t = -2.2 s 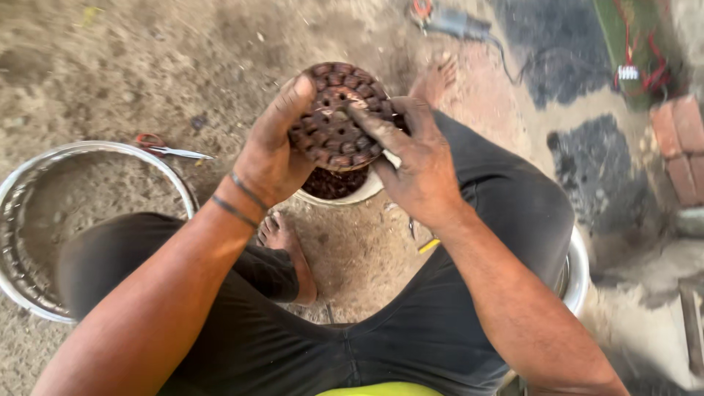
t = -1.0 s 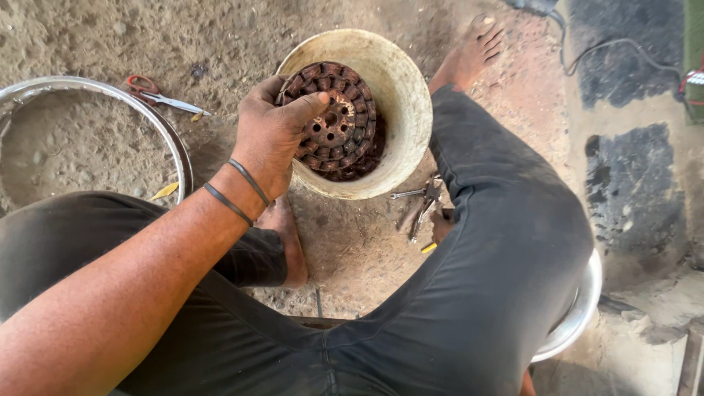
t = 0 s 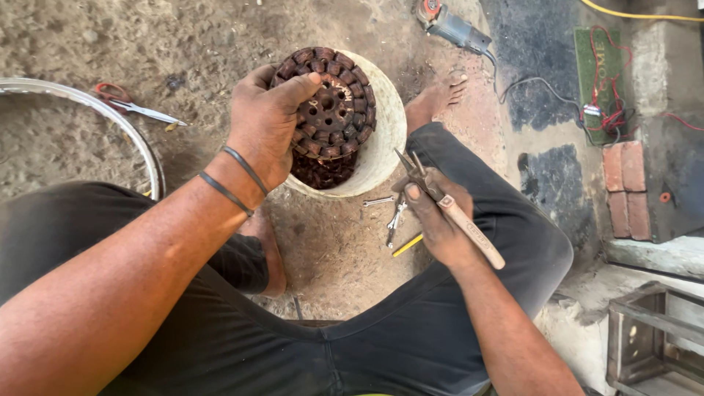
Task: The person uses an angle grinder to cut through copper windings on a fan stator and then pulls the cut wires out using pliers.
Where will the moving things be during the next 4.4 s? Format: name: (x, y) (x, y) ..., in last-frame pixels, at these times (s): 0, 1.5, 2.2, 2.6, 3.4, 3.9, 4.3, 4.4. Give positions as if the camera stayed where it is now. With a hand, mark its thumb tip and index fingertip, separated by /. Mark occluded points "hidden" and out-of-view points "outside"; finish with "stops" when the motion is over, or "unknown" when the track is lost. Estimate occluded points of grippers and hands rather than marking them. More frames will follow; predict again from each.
round fan stator with copper windings: (324, 103) (346, 98) (328, 107) (320, 108) (332, 108) (318, 94) (350, 128) (356, 137)
pink-handled wire cutters: (445, 205) (413, 191) (435, 193) (377, 251) (349, 239) stops
yellow-handled pliers: hidden hidden hidden (420, 183) (420, 183) (407, 170) (432, 112) (421, 110)
left hand: (313, 77)/(308, 72) (358, 91)/(339, 61) (304, 83)/(299, 72) (293, 71)/(280, 81) (323, 82)/(307, 98) (312, 77)/(294, 42) (349, 115)/(340, 81) (362, 120)/(352, 87)
right hand: (410, 184)/(401, 187) (375, 172)/(379, 194) (395, 179)/(398, 178) (380, 240)/(375, 233) (415, 203)/(429, 186) (399, 166)/(405, 184) (418, 140)/(414, 135) (407, 140)/(400, 134)

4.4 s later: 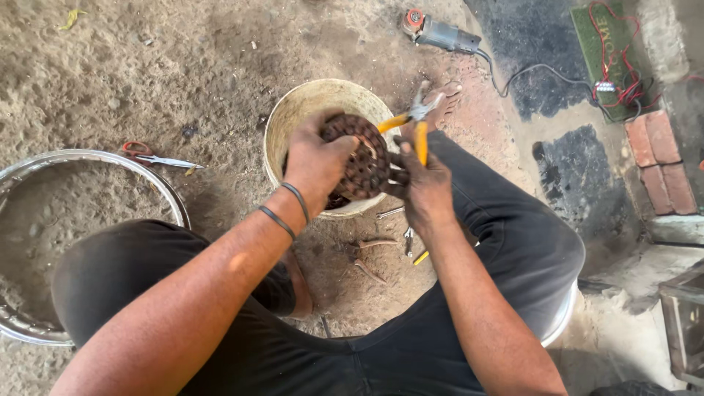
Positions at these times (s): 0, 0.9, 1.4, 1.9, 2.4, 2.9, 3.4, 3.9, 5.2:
round fan stator with copper windings: (354, 156) (341, 133) (334, 139) (333, 140) (328, 163) (325, 160) (327, 156) (316, 145) (319, 143)
yellow-handled pliers: (414, 121) (446, 128) (436, 151) (385, 175) (378, 189) (369, 205) (369, 195) (364, 187) (360, 187)
left hand: (356, 141)/(343, 111) (323, 94)/(359, 110) (321, 93)/(350, 115) (333, 90)/(351, 114) (350, 117)/(336, 122) (337, 110)/(342, 132) (349, 108)/(346, 119) (331, 111)/(310, 104) (320, 94)/(325, 100)
right hand: (404, 151)/(398, 146) (445, 155)/(440, 146) (424, 172)/(412, 174) (393, 202)/(388, 176) (395, 211)/(395, 191) (373, 233)/(373, 221) (372, 223)/(365, 205) (377, 216)/(385, 171) (368, 216)/(371, 192)

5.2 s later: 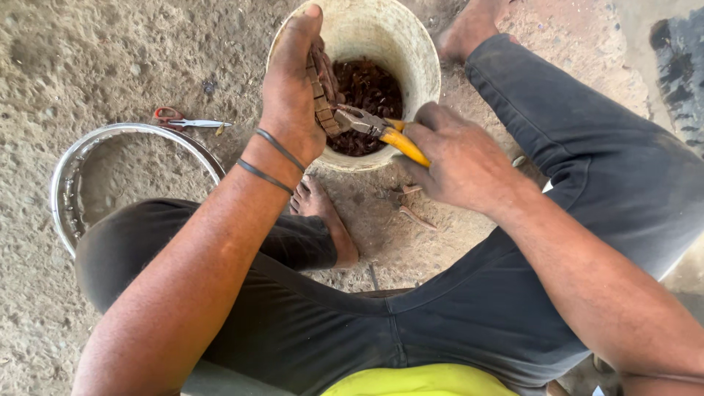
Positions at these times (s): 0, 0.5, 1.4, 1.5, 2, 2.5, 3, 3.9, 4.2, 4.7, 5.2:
round fan stator with copper windings: (323, 88) (346, 50) (348, 52) (348, 55) (331, 82) (329, 83) (342, 76) (334, 53) (302, 59) (326, 77) (340, 91)
yellow-handled pliers: (387, 132) (424, 130) (437, 97) (439, 101) (416, 129) (415, 125) (422, 137) (391, 163) (381, 139) (411, 130) (419, 137)
left hand: (309, 21)/(324, 27) outside/(324, 10) outside/(315, 14) outside/(317, 10) (280, 13)/(334, 35) (299, 23)/(341, 45) (317, 22)/(323, 49) outside/(284, 39) outside/(296, 4) (291, 5)/(336, 31) (316, 28)/(352, 56)
right hand: (399, 167)/(401, 137) (411, 179)/(407, 137) (430, 129)/(442, 107) (436, 116)/(453, 101) (414, 163)/(420, 129) (421, 162)/(420, 134) (422, 157)/(437, 138) (403, 201)/(386, 212) (382, 170)/(375, 151) (419, 169)/(414, 141) (426, 174)/(415, 140)

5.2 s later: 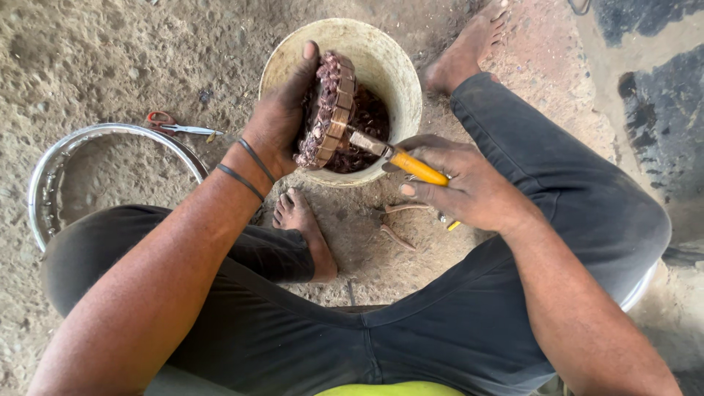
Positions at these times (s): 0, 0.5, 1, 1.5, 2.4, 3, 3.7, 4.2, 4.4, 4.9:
round fan stator with copper windings: (327, 110) (331, 114) (316, 93) (314, 81) (330, 109) (318, 97) (311, 69) (311, 72) (313, 76) (310, 88)
yellow-handled pliers: (397, 157) (400, 156) (390, 179) (365, 189) (399, 164) (377, 197) (381, 148) (391, 146) (393, 137) (393, 122)
left hand: (308, 52)/(341, 79) (319, 61)/(328, 102) (292, 35)/(294, 24) outside/(296, 44) (311, 44)/(331, 70) (321, 50)/(309, 30) (248, 18)/(268, 67) (275, 20)/(281, 47) (293, 22)/(285, 40) (258, 35)/(306, 56)
right hand: (401, 192)/(394, 160) (408, 187)/(428, 171) (382, 219)/(381, 210) (356, 230)/(351, 225) (401, 199)/(394, 176) (371, 229)/(372, 230) (374, 184)/(373, 181) (373, 178)/(385, 178) (392, 158)/(402, 155) (400, 133)/(415, 136)

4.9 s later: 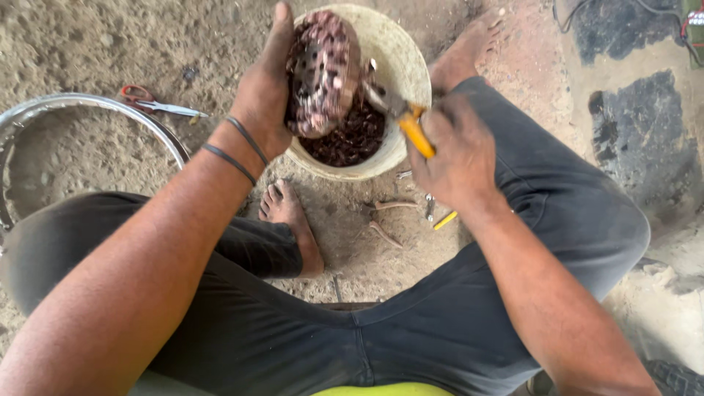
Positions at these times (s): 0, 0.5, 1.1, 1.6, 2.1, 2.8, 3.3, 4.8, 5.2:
round fan stator with copper windings: (323, 74) (299, 64) (333, 64) (328, 87) (312, 74) (317, 70) (327, 73) (322, 56) (331, 72)
yellow-handled pliers: (405, 117) (374, 146) (394, 141) (426, 91) (406, 133) (400, 131) (392, 122) (386, 145) (385, 142)
left hand: (280, 8)/(318, 40) (224, 1)/(292, 6) (298, 13)/(305, 27) (327, 42)/(307, 59) (313, 30)/(274, 55) (315, 25)/(285, 48) (329, 36)/(295, 56) (262, 14)/(288, 39) (302, 19)/(288, 53)
right hand: (410, 128)/(427, 132) (369, 191)/(353, 171) (371, 179)/(387, 183) (419, 127)/(436, 107) (415, 168)/(424, 157) (406, 165)/(418, 161) (396, 153)/(409, 150) (394, 161)/(384, 183) (382, 173)/(390, 182)

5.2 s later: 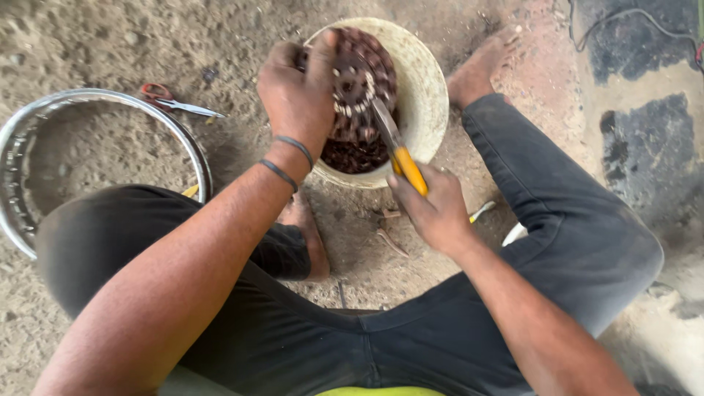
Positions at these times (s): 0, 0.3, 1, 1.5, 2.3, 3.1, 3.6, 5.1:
round fan stator with copper windings: (352, 84) (311, 54) (341, 88) (285, 38) (351, 99) (342, 92) (331, 127) (360, 148)
yellow-handled pliers: (399, 153) (431, 140) (405, 141) (461, 142) (415, 162) (421, 147) (389, 172) (385, 202)
left hand: (328, 32)/(311, 63) (265, 6)/(267, 45) (337, 42)/(309, 70) outside/(245, 12) (318, 50)/(356, 64) (301, 47)/(321, 70) (319, 69)/(350, 116) (363, 81)/(397, 118)
right hand: (395, 184)/(402, 193) (424, 167)/(431, 169) (403, 171)/(421, 167) (444, 169)/(448, 180) (418, 196)/(406, 185) (419, 181)/(409, 173) (395, 207)/(392, 189) (403, 246)/(384, 239)

